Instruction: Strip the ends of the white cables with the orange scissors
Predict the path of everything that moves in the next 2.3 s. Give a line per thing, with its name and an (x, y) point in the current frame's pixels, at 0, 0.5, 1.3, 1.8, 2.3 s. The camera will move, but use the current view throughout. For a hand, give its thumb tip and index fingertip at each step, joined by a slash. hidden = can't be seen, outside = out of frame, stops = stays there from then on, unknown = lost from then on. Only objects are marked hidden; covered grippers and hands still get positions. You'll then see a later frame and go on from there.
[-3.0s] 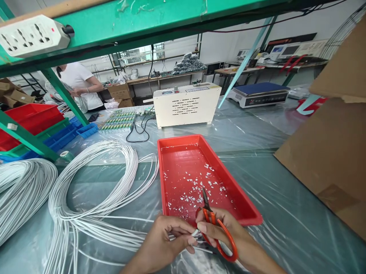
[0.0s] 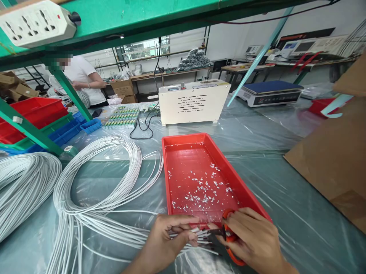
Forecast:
orange scissors: (229, 235) (236, 219) (239, 212) (242, 213) (239, 216)
left hand: (196, 234)/(199, 217) outside outside outside (187, 271)/(191, 253)
right hand: (219, 226)/(224, 233) (227, 208)/(240, 223) (232, 205)/(243, 215) (233, 207)/(244, 213) (234, 212)/(242, 215)

